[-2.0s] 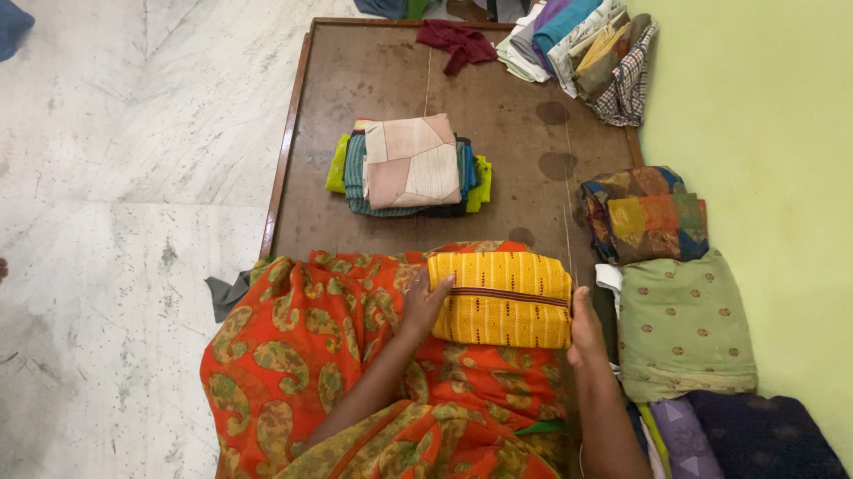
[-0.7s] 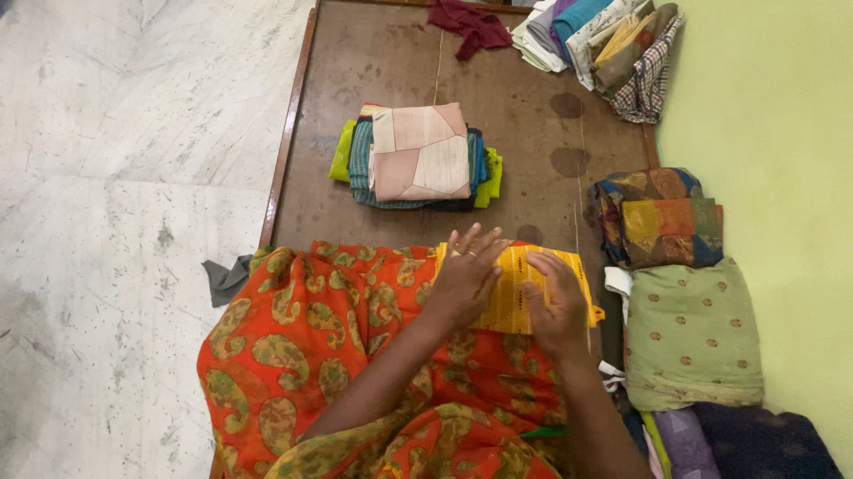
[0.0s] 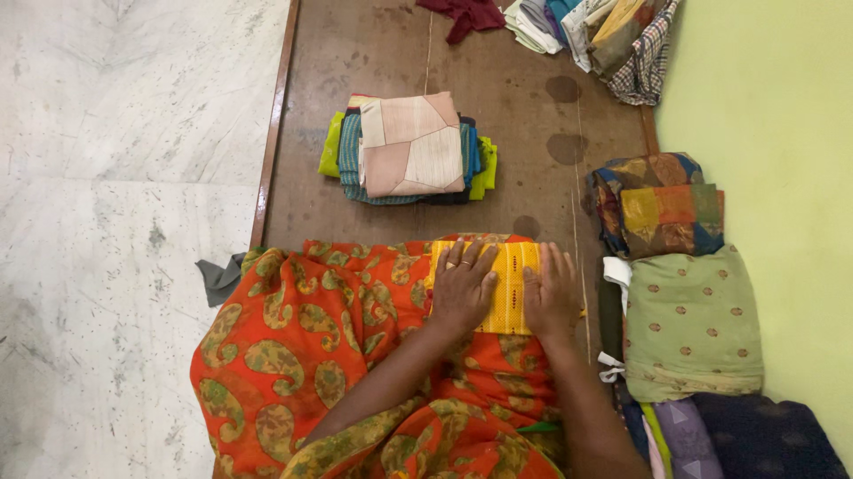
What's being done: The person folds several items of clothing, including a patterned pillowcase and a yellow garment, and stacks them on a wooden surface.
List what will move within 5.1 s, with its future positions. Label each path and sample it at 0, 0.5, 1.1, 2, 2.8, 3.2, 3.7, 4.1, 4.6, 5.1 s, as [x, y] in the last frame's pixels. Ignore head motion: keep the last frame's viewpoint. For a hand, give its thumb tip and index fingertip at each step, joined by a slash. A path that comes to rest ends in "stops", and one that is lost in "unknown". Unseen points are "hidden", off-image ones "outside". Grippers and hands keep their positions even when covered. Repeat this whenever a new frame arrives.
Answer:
yellow striped folded cloth: [507, 287] [496, 285] [510, 288] [499, 293] [504, 281] [528, 264] [502, 297] stops
left hand: [492, 275]/[492, 246] [442, 271]/[438, 246] [512, 282]/[513, 247] [450, 270]/[443, 246] [452, 279]/[444, 251] [457, 264]/[457, 255] [436, 274]/[455, 251] [506, 286]/[506, 247] [492, 278]/[486, 247] [460, 267]/[442, 242]
right hand: [527, 268]/[545, 244] [546, 275]/[560, 252] [489, 269]/[508, 237] [550, 270]/[556, 254] [570, 278]/[566, 257] [591, 272]/[602, 261] [596, 298]/[589, 279] [479, 283]/[502, 243] [507, 280]/[529, 249] [549, 269]/[565, 252]

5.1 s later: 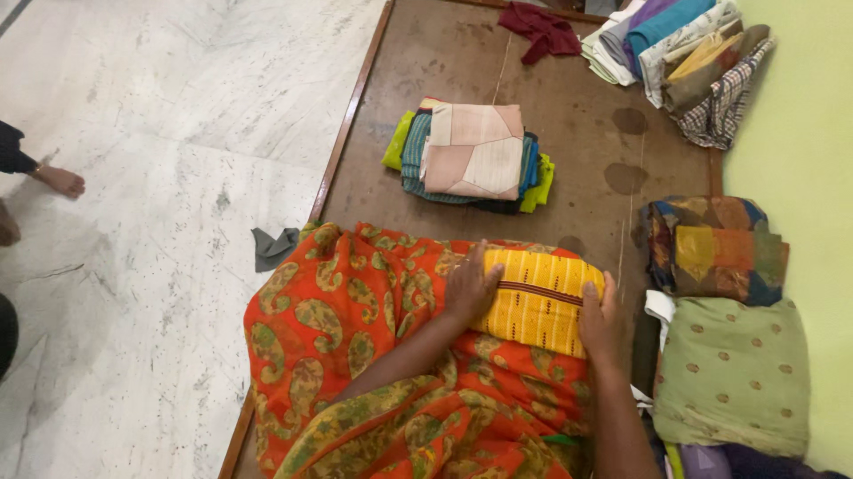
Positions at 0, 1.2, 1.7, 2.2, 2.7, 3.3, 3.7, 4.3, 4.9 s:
yellow striped folded cloth: [534, 299] [534, 189] [487, 121] [475, 142] stops
light green patterned cloth: [730, 375] [730, 375] [730, 375] [730, 375] [730, 375] [730, 375] [744, 349] [698, 283] [538, 317]
left hand: [500, 269]/[486, 243] [518, 179]/[513, 138] [450, 142]/[438, 123] [434, 167]/[412, 154] [456, 248]/[445, 232] [455, 255]/[449, 242] [451, 254]/[447, 242] [462, 256]/[463, 248] [440, 290]/[482, 303]
right hand: [590, 284]/[607, 272] [626, 257]/[608, 241] [604, 255]/[600, 240] [588, 259]/[588, 243] [581, 259]/[581, 242] [648, 339]/[708, 325] [718, 332]/[731, 322] [812, 317]/[777, 289] [643, 311]/[621, 300]

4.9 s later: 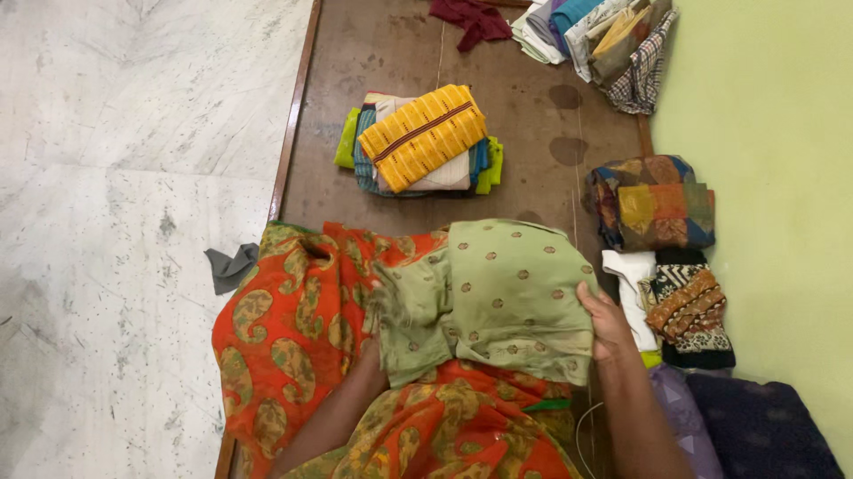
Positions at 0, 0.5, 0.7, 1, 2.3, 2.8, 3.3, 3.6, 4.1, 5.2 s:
light green patterned cloth: [496, 299] [492, 292] [494, 291] [485, 288] [474, 285] [446, 313] [453, 311] [456, 311] [445, 308] [459, 313]
left hand: [400, 288]/[443, 295] [333, 279]/[397, 279] [399, 299]/[389, 294] [399, 300]/[397, 294] [255, 304]/[257, 289] [251, 335]/[225, 327] [380, 274]/[382, 239] [376, 271]/[377, 260] [339, 265]/[353, 241] [377, 335]/[364, 307]
right hand: [590, 279]/[569, 272] [596, 278]/[586, 265] [589, 284]/[606, 259] [482, 324]/[511, 271] [670, 278]/[666, 249] [610, 299]/[602, 280] [608, 287]/[597, 275] [600, 295]/[593, 276] [596, 295]/[591, 278] [597, 291]/[595, 271]

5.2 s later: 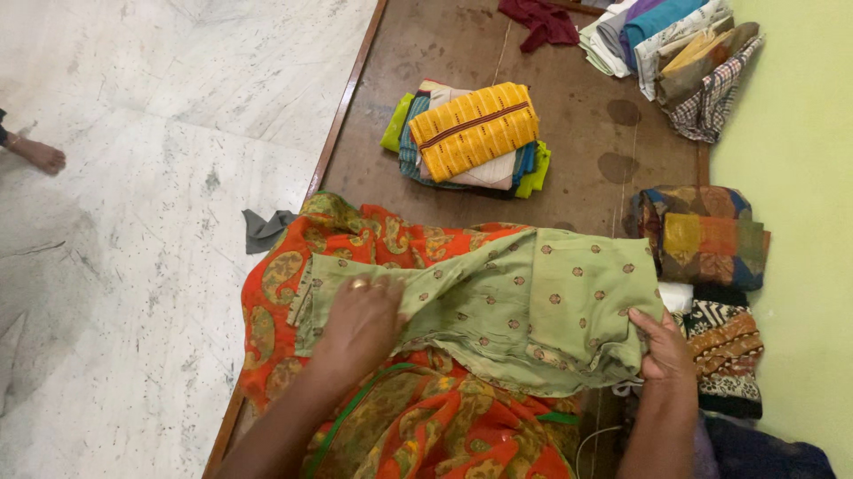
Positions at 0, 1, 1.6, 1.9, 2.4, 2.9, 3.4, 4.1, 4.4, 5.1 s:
light green patterned cloth: [490, 309] [458, 308] [463, 310] [507, 307] [533, 303] [485, 292] [455, 297] [517, 264] [543, 293] [540, 285]
left hand: [407, 315]/[397, 286] [456, 272]/[512, 280] [458, 283]/[503, 290] [462, 288]/[472, 285] [571, 331]/[551, 284] [453, 269]/[493, 286] [422, 281]/[456, 279] [394, 267]/[413, 264] [403, 265]/[418, 261] [585, 312]/[587, 265]
right hand: [632, 312]/[633, 292] [565, 303]/[572, 263] [524, 308]/[523, 290] [578, 308]/[583, 279] [615, 308]/[625, 274] [543, 315]/[546, 271] [499, 302]/[505, 289] [551, 288]/[549, 265] [584, 306]/[585, 287] [618, 268]/[641, 232]

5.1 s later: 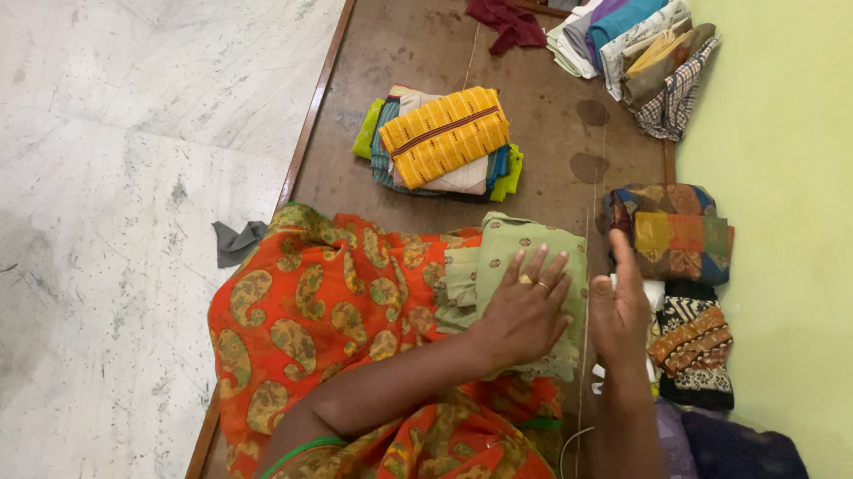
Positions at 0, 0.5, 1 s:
left hand: [564, 318]/[565, 270] [514, 344]/[519, 298] [497, 342]/[504, 303]
right hand: [594, 275]/[615, 237] [498, 281]/[504, 250] [506, 242]/[498, 242]

